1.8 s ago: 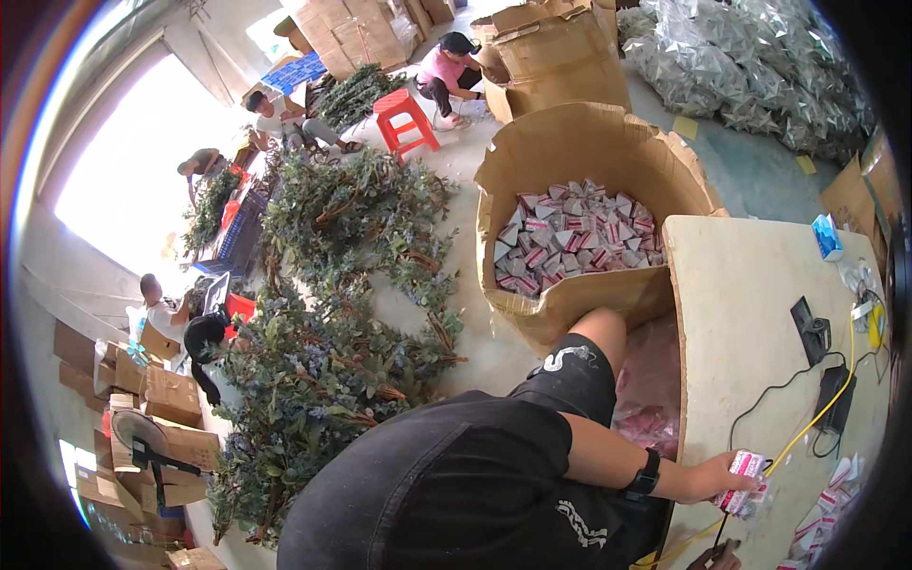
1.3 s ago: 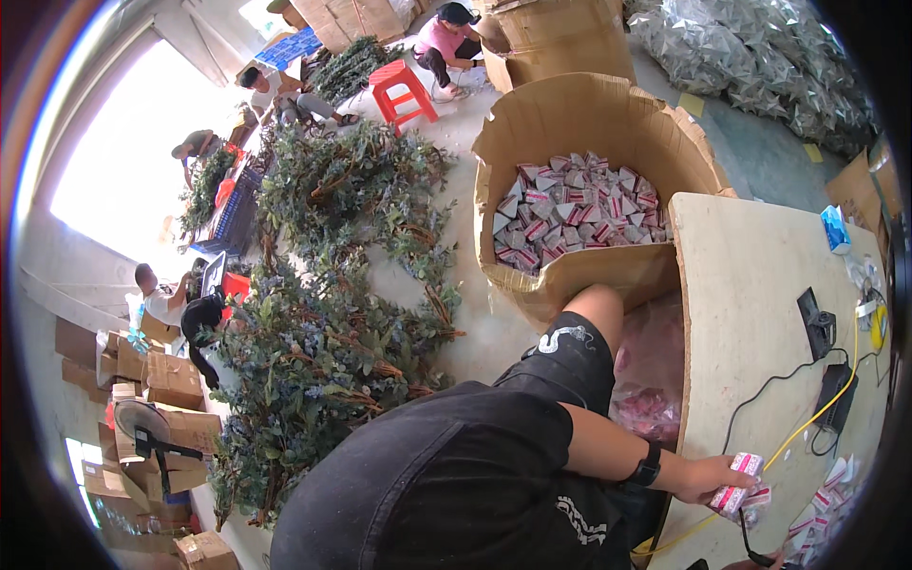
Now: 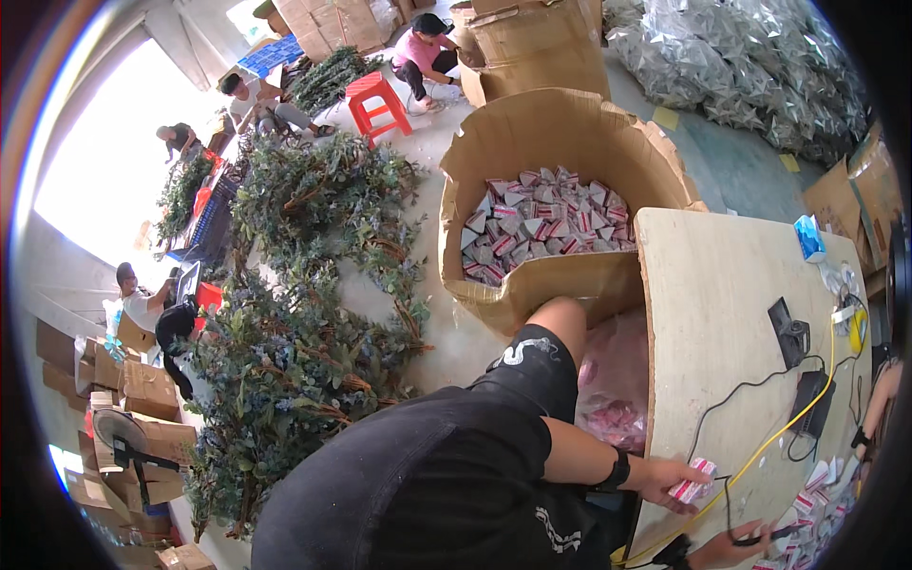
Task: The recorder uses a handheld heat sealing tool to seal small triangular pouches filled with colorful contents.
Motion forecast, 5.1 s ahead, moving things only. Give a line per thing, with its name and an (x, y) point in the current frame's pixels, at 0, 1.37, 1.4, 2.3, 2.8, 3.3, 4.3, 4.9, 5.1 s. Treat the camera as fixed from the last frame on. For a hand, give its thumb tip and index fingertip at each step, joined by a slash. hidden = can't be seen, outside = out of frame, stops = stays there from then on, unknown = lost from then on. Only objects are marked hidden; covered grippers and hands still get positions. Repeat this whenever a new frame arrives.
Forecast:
black corded heat sealing iron: (770, 536) outside outside outside (744, 560) outside (756, 521) (753, 499) (747, 489)
triangular pouch with colorful sprinkles: (693, 482) (669, 502) (666, 505) (695, 472) (711, 492) (708, 473) (695, 463) (685, 456) (679, 460)
triangular pouch with colorful sprinkles: hidden outside outside (709, 531) (691, 480) (692, 468) (657, 467) (645, 462) (647, 477)
left hand: (707, 478)/(707, 488) (700, 487)/(688, 495) (695, 493)/(685, 498) (689, 482)/(718, 460) (692, 503)/(747, 462) (698, 473)/(739, 451) (692, 452)/(704, 472) (683, 452)/(703, 458) (677, 458)/(700, 458)
right hand: (760, 518)/(773, 526) outside outside (700, 555)/outside (687, 535)/(699, 551) (698, 527)/(713, 549) (650, 508)/(707, 512) (641, 499)/(700, 499) (637, 495)/(695, 494)

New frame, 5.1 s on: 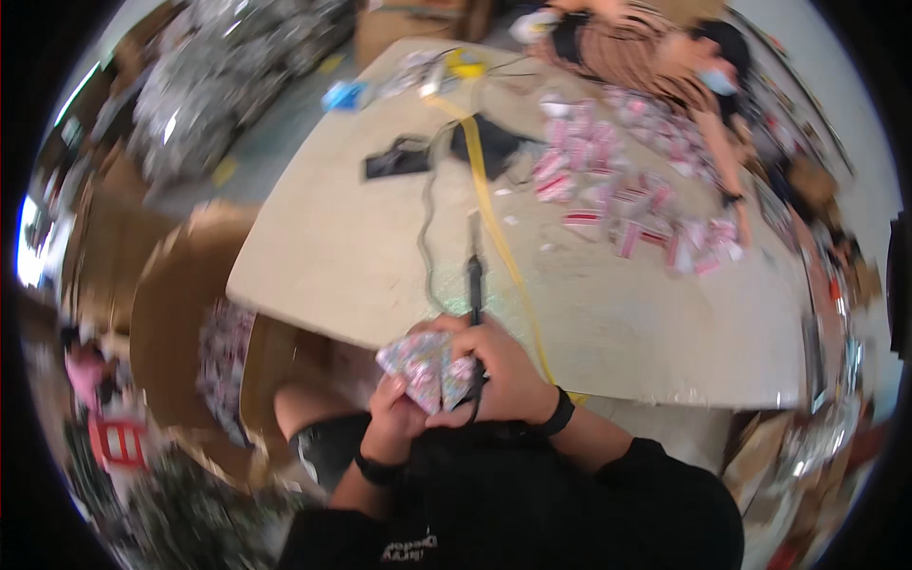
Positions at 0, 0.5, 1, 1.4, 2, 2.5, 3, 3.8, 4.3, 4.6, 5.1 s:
black corded heat sealing iron: (475, 288) (354, 313) (311, 338) (327, 323) (341, 318) (360, 327) (416, 301) (436, 321) (418, 411) (413, 410) (407, 411)
triangular pouch with colorful sprinkles: (413, 365) (361, 387) (340, 397) (340, 390) (362, 382) (366, 391) (381, 374) (301, 377) (327, 396) stops
triangular pouch with colorful sprinkles: (456, 375) (373, 375) (341, 382) (342, 370) (377, 372) (385, 386) (404, 363) (328, 345) (349, 368) stops
left hand: (396, 378)/(435, 328) (311, 372)/(355, 350) (294, 388)/(323, 367) (296, 377)/(322, 357) (319, 375)/(351, 356) (316, 381)/(362, 353) (342, 343)/(388, 331) (258, 376)/(294, 332) (278, 395)/(316, 351) stops
right hand: (435, 418)/(455, 356) (379, 437)/(368, 364) (372, 440)/(340, 368) (380, 423)/(349, 353) (390, 432)/(363, 357) (381, 433)/(369, 376) (409, 409)/(414, 345) (514, 304)/(451, 302) (424, 419)/(425, 395) (418, 417)/(418, 401) (409, 409)/(414, 399)

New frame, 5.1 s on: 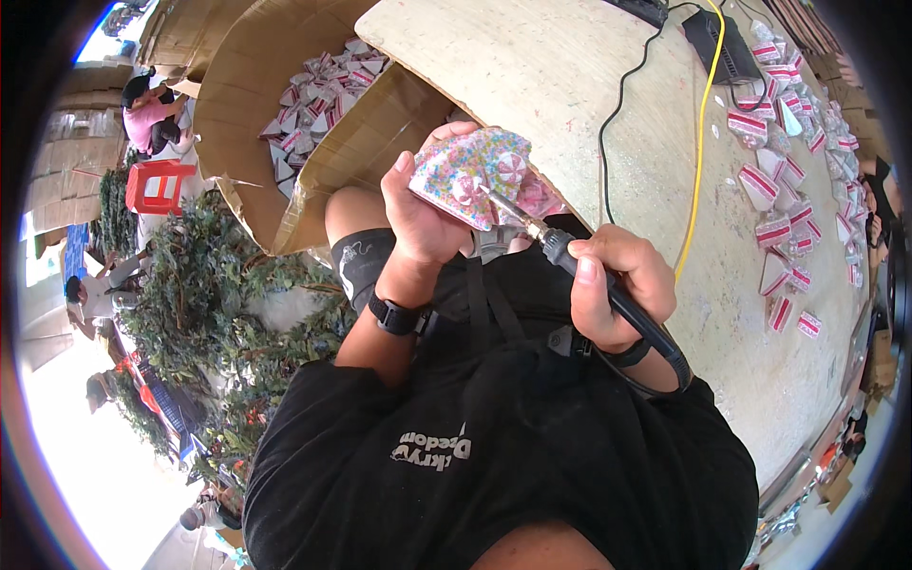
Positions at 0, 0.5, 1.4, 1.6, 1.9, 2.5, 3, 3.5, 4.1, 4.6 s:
black corded heat sealing iron: (567, 256) (566, 253) (576, 227) (573, 225) (572, 221) (571, 217) (566, 220) (565, 238) (547, 257) (546, 236)
triangular pouch with colorful sprinkles: (455, 182) (443, 177) (427, 170) (436, 174) (438, 175) (441, 186) (425, 188) (412, 175) (433, 182) (415, 169)
triangular pouch with colorful sprinkles: (503, 161) (493, 160) (477, 159) (484, 164) (485, 166) (482, 168) (472, 167) (465, 158) (489, 166) (461, 146)
right hand: (572, 257)/(584, 248) (570, 253)/(579, 242) (582, 223)/(591, 220) (576, 219)/(586, 220) (569, 212)/(578, 216) (566, 204)/(575, 212) (563, 209)/(569, 211) (577, 236)/(587, 225) (541, 264)/(555, 250) (540, 253)/(556, 234)

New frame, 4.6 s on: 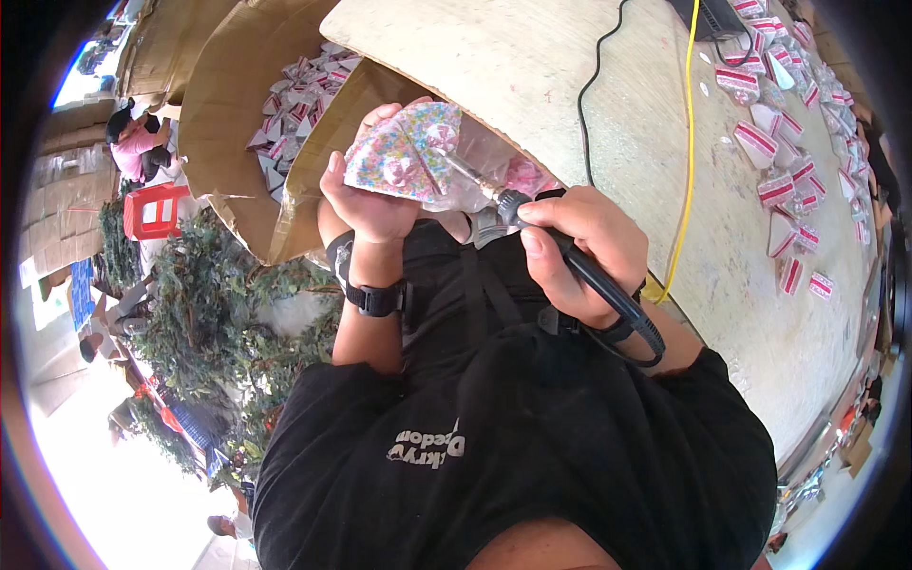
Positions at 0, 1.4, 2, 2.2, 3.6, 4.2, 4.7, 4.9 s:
black corded heat sealing iron: (524, 217) (521, 214) (532, 141) (542, 129) (800, 248) (805, 260) (801, 254) (800, 250)
triangular pouch with colorful sprinkles: (389, 162) (401, 161) (375, 157) (348, 140) hidden hidden hidden hidden
triangular pouch with colorful sprinkles: (433, 133) (448, 135) (423, 133) (393, 118) hidden hidden hidden hidden
left hand: (324, 152)/(397, 101) (337, 148)/(412, 100) (324, 145)/(402, 101) (295, 137)/(347, 93) (246, 53)/(265, 21) (146, 224)/(173, 186) (209, 244)/(230, 225) (233, 225)/(255, 208)
right hand: (521, 235)/(535, 213) (517, 241)/(523, 213) (543, 202)/(535, 154) (549, 199)/(539, 154) (773, 230)/(791, 239) (780, 230)/(800, 253) (765, 226)/(792, 243) (762, 232)/(793, 242)

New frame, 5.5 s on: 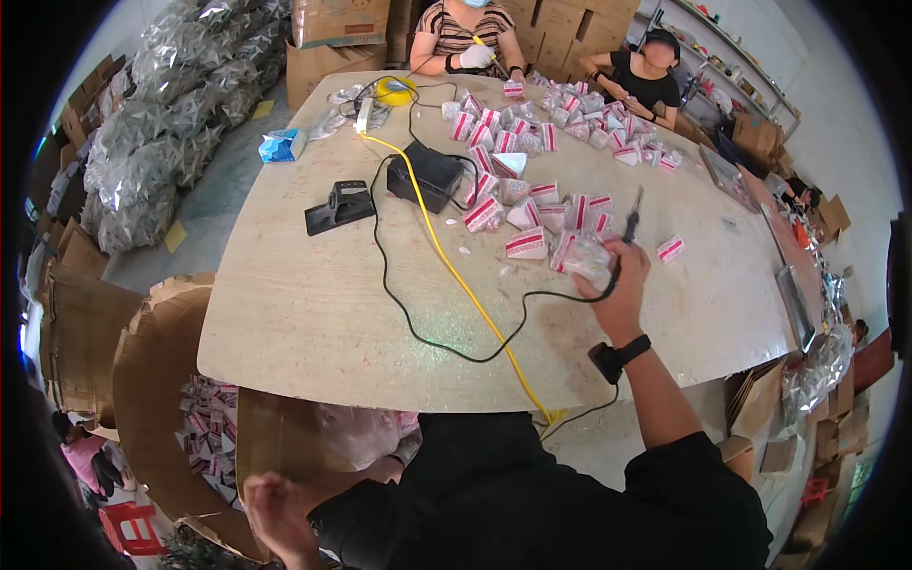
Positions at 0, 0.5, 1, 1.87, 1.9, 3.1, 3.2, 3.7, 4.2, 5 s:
black corded heat sealing iron: (628, 235) (329, 417) (359, 362) (356, 394) (352, 394) (380, 360) (378, 361) (365, 377) (345, 382) (335, 399)
triangular pouch with colorful sprinkles: (593, 266) (341, 482) (345, 474) (341, 479) (341, 478) (363, 479) (363, 478) (359, 476) (356, 468) (382, 477)
triangular pouch with colorful sprinkles: (569, 252) (328, 422) (354, 415) (356, 435) (355, 437) (386, 422) (385, 423) (369, 427) (344, 429) (353, 441)
left hand: (256, 491)/(262, 476) (299, 491)/(323, 441) (330, 476)/(349, 410) (385, 492)/(324, 436) (381, 491)/(321, 437) (415, 485)/(334, 435) (417, 480)/(336, 435) (410, 469)/(330, 440) (419, 473)/(313, 440) (322, 445)/(355, 419)
right hand: (575, 278)/(606, 248) (366, 505)/(338, 465) (374, 449)/(371, 409) (377, 460)/(366, 414) (376, 467)/(365, 416) (399, 386)/(396, 375) (398, 387)/(394, 379) (384, 441)/(374, 388) (388, 509)/(349, 405) (400, 512)/(351, 437)

